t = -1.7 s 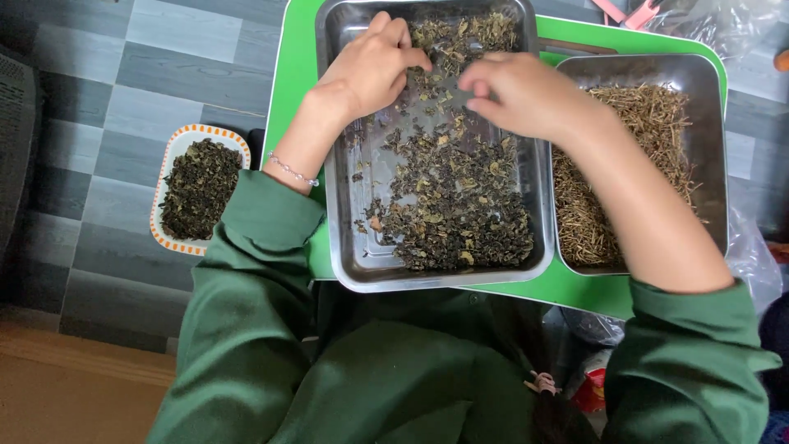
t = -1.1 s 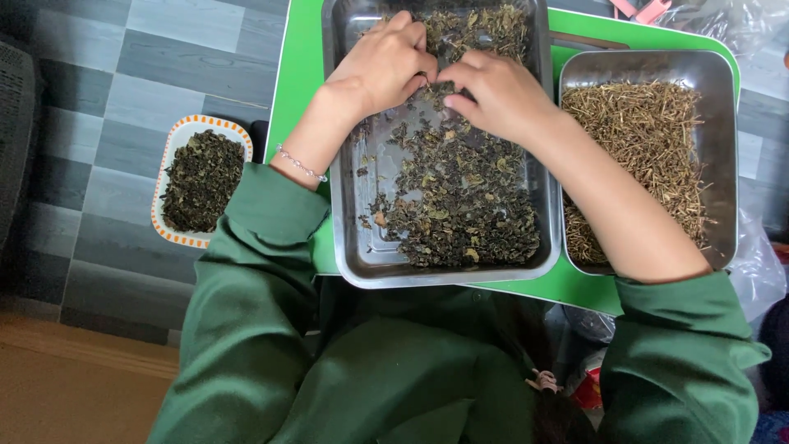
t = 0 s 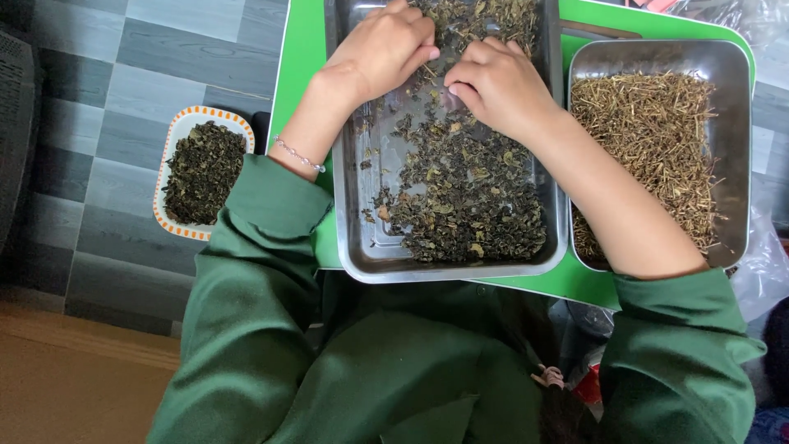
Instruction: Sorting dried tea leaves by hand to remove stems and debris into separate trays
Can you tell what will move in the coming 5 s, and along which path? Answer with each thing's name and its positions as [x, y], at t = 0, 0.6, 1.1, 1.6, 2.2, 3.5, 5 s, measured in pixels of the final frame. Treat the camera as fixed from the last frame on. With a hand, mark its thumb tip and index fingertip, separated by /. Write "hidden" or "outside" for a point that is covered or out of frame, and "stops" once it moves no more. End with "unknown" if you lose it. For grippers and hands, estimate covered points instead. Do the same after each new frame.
dried tea leaf with stem: hidden hidden [462, 53] [459, 33] hidden hidden hidden
left hand: [432, 48]/[419, 45] [412, 63]/[419, 62] [410, 67]/[413, 63] [427, 26]/[448, 17] [424, 10]/[464, 25] outside/[397, 2] outside
right hand: [458, 87]/[456, 85] [464, 72]/[465, 67] [473, 51]/[463, 50] [470, 47]/[469, 36] [472, 27]/[456, 21] [437, 103]/[436, 93] [460, 67]/[449, 44]

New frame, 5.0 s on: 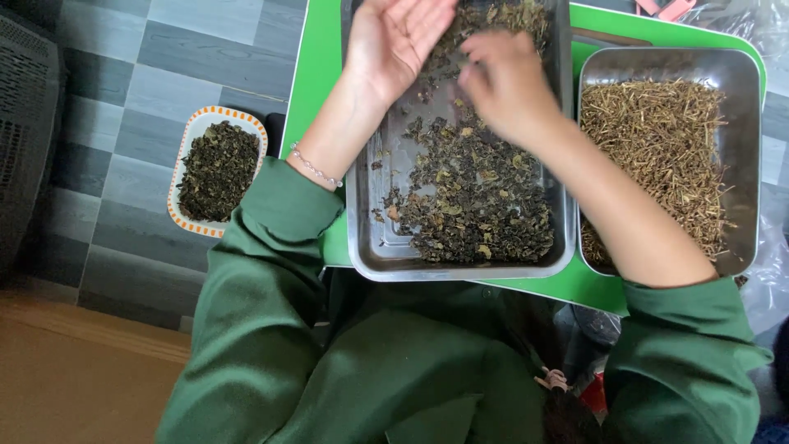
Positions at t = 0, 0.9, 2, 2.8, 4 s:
dried tea leaf with stem: hidden [454, 85] [465, 49] [462, 54] hidden
left hand: outside outside [457, 50]/[451, 53] [457, 59]/[452, 60] outside/[383, 15]
right hand: [469, 71]/[459, 48] [461, 92]/[454, 76] [470, 59]/[474, 55] [469, 60]/[467, 57] [498, 75]/[472, 78]

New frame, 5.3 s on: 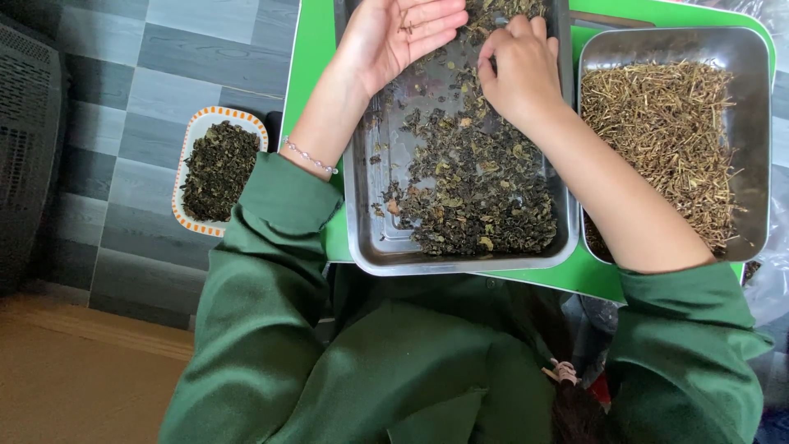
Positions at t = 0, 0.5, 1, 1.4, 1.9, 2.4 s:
small bunch of brown tea stems: [408, 28] [404, 30] [404, 30] [419, 45] [439, 63] [408, 36]
left hand: outside outside outside outside/[451, 20] [438, 14]/[479, 49] outside
right hand: [492, 62]/[491, 63] [489, 42]/[487, 26] [491, 40]/[482, 13] [481, 41]/[491, 4] [489, 20]/[473, 2] [494, 48]/[493, 45]

